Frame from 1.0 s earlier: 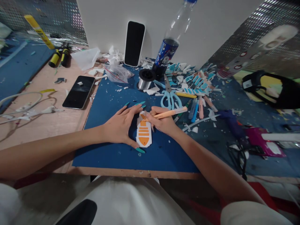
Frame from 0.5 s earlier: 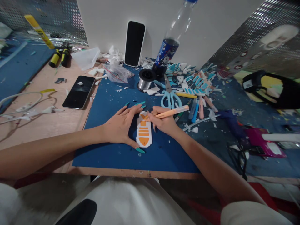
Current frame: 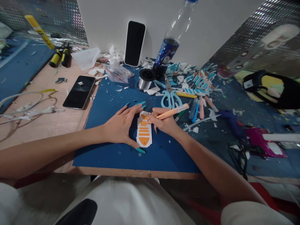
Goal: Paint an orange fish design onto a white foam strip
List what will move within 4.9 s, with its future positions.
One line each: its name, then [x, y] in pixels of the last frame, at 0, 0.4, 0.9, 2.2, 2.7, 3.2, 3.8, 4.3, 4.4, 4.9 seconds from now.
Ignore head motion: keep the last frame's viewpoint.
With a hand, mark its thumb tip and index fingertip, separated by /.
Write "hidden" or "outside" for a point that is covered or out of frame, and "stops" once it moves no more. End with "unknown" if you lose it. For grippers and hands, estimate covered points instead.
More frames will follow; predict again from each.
orange marker pen: [171, 112] [173, 113] [172, 113] [171, 116] [168, 122] [168, 121] [175, 112] [167, 118] stops
right hand: [147, 116]/[160, 121] [148, 114]/[159, 121] [148, 113]/[159, 120] [148, 117]/[160, 122] [143, 124]/[157, 129] [142, 124]/[156, 129] [153, 109]/[163, 118] [142, 120]/[153, 126] stops

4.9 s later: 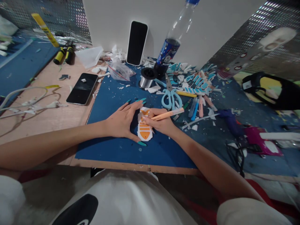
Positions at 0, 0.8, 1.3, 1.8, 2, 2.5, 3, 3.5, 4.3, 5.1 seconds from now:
orange marker pen: [167, 114] [168, 114] [168, 115] [170, 114] [171, 114] [172, 113] [172, 113] [175, 110] [175, 115] [175, 116]
right hand: [143, 118]/[154, 124] [144, 116]/[155, 123] [145, 116]/[156, 123] [147, 116]/[158, 121] [148, 116]/[160, 121] [149, 115]/[162, 120] [151, 115]/[164, 120] [152, 111]/[164, 119] [151, 115]/[163, 123] [152, 117]/[166, 123]

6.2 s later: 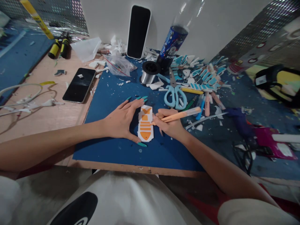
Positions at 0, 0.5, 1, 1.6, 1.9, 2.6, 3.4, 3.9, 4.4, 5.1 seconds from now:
orange marker pen: [178, 116] [182, 110] [173, 121] [170, 121] [170, 121] [170, 121] [171, 120] [172, 121] [178, 118] [186, 107]
left hand: [140, 143]/[145, 102] [141, 143]/[145, 100] [140, 143]/[146, 101] [141, 143]/[146, 102] [140, 143]/[146, 101] [140, 142]/[146, 101] [140, 142]/[145, 101] [140, 143]/[146, 101] [141, 143]/[145, 101] [142, 138]/[142, 96]
right hand: [153, 118]/[169, 123] [160, 107]/[170, 117] [145, 122]/[158, 130] [143, 123]/[154, 130] [143, 125]/[155, 131] [145, 123]/[159, 129] [145, 124]/[157, 130] [144, 122]/[157, 129] [152, 116]/[163, 124] [165, 100]/[166, 103]

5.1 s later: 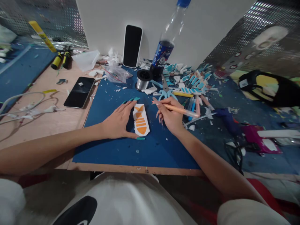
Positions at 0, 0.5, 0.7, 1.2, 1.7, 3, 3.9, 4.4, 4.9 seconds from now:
orange marker pen: [176, 109] [174, 111] [172, 113] [176, 111] [169, 118] [169, 119] [170, 119] [171, 118] [173, 117]
right hand: [158, 103]/[159, 106] [161, 102]/[155, 110] [155, 110]/[158, 113] [160, 112]/[161, 115] [149, 121]/[157, 123] [149, 122]/[157, 125] [149, 121]/[158, 124] [151, 121]/[159, 124] [152, 121]/[161, 123]

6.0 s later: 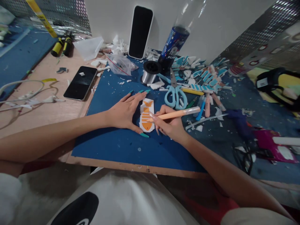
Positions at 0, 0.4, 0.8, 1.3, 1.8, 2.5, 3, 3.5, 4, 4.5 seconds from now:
orange marker pen: [176, 114] [173, 116] [172, 116] [173, 116] [176, 115] [199, 104] [188, 114] [168, 121] outside [177, 114]
right hand: [153, 116]/[162, 120] [149, 119]/[158, 123] [149, 119]/[157, 123] [150, 119]/[160, 122] [151, 119]/[161, 121] [183, 96]/[187, 102] [182, 104]/[180, 100] [159, 118]/[161, 121] [279, 73]/[256, 92] [183, 100]/[169, 111]

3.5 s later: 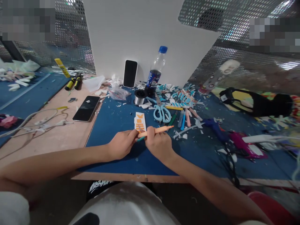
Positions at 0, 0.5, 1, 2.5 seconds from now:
orange marker pen: [155, 131] [221, 99] [158, 124] [129, 109]
left hand: [136, 138]/[136, 142] [127, 129]/[128, 135] [133, 131]/[132, 131] [122, 111]/[121, 111]
right hand: [148, 129]/[150, 132] [205, 96]/[201, 106] [160, 114]/[154, 122] [168, 114]/[175, 119]

